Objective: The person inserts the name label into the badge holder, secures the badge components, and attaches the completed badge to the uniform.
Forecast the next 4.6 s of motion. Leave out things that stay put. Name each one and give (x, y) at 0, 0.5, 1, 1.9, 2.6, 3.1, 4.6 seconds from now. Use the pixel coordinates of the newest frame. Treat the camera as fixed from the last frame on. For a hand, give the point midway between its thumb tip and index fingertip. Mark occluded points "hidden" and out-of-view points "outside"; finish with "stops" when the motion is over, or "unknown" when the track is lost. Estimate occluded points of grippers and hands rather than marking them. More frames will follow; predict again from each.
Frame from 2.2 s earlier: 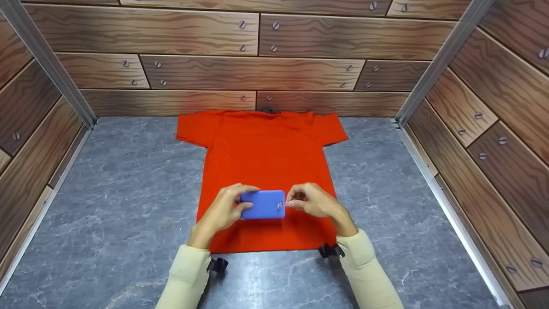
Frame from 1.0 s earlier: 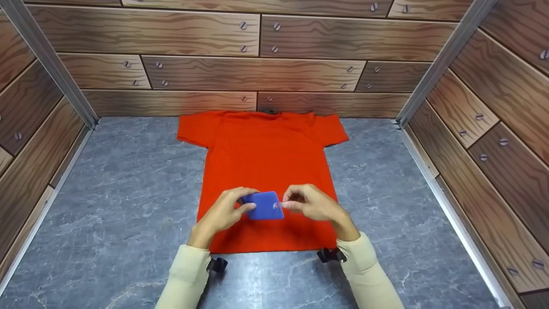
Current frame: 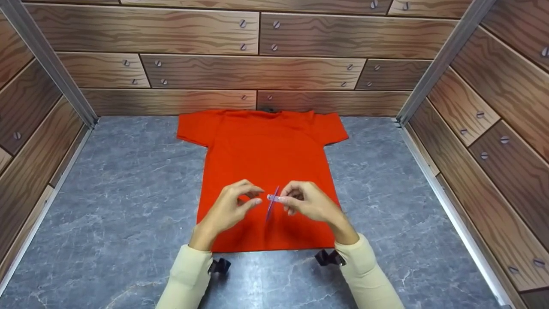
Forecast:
blue badge holder: (271, 207) (272, 209) (268, 213) (268, 216) (262, 212) stops
left hand: (272, 201) (276, 202) (280, 204) (282, 211) stops

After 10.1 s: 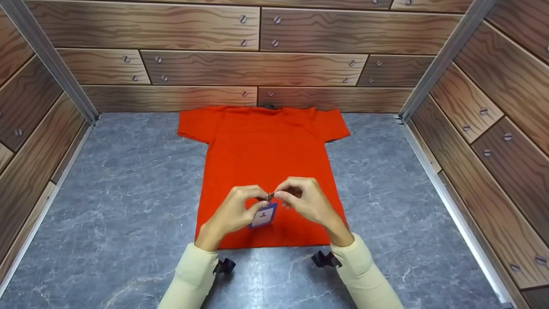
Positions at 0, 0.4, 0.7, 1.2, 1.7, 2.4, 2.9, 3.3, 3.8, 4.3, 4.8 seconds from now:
blue badge holder: (263, 216) (271, 222) (272, 225) (272, 224) (265, 224) (271, 224) (276, 228) (273, 227) (275, 228) (278, 224) (273, 233)
left hand: (279, 206) (282, 204) stops

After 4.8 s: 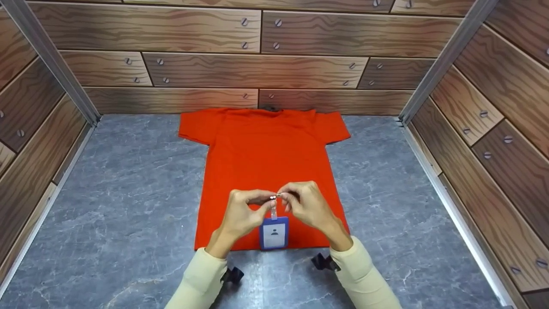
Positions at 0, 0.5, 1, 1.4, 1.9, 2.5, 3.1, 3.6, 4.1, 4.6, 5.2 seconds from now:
blue badge holder: (274, 234) (274, 233) (277, 228) (275, 227) (274, 228) (274, 228) (272, 228) (270, 226) (269, 225) (269, 223) (272, 214)
metal badge clip with clear strap: (274, 200) (273, 200) (275, 198) (276, 198) (277, 198) (274, 199) (273, 198) (274, 196) (272, 195) (272, 192) (275, 184)
left hand: (285, 202) (285, 202) (287, 201) (286, 201) (286, 202) (286, 202) (285, 199) (284, 197) (283, 195) (284, 191) (285, 184)
right hand: (286, 199) (286, 199) (288, 197) (287, 198) (287, 199) (287, 199) (287, 198) (287, 196) (287, 195) (287, 192) (289, 184)

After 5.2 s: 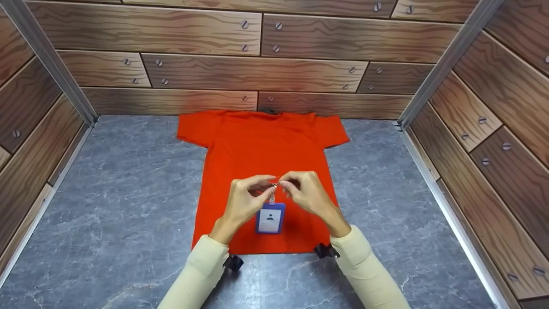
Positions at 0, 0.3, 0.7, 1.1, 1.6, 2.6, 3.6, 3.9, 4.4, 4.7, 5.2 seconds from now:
blue badge holder: (270, 219) (270, 209) (269, 198) (266, 193) (265, 184) (269, 176) (271, 175) (272, 174) (274, 173) (275, 174) (279, 175)
metal badge clip with clear strap: (274, 188) (274, 179) (273, 169) (270, 164) (267, 155) (271, 150) (273, 149) (275, 150) (278, 149) stops
left hand: (284, 188) (285, 179) (285, 170) (281, 163) (279, 152) (283, 146) (283, 148) stops
right hand: (287, 188) (287, 180) (287, 170) (291, 160) (301, 154) (299, 146) (292, 147) stops

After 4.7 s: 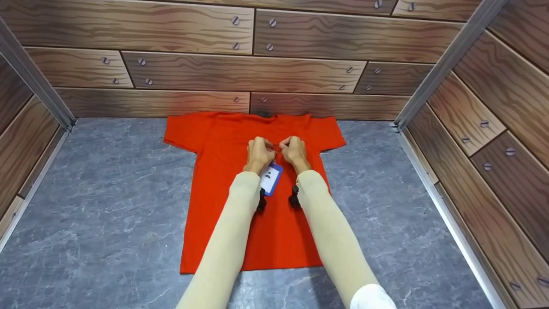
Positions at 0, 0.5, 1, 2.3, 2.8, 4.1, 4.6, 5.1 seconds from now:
blue badge holder: (269, 179) (274, 181) (277, 183) (280, 182) (282, 182) (280, 180) (281, 181) (291, 179)

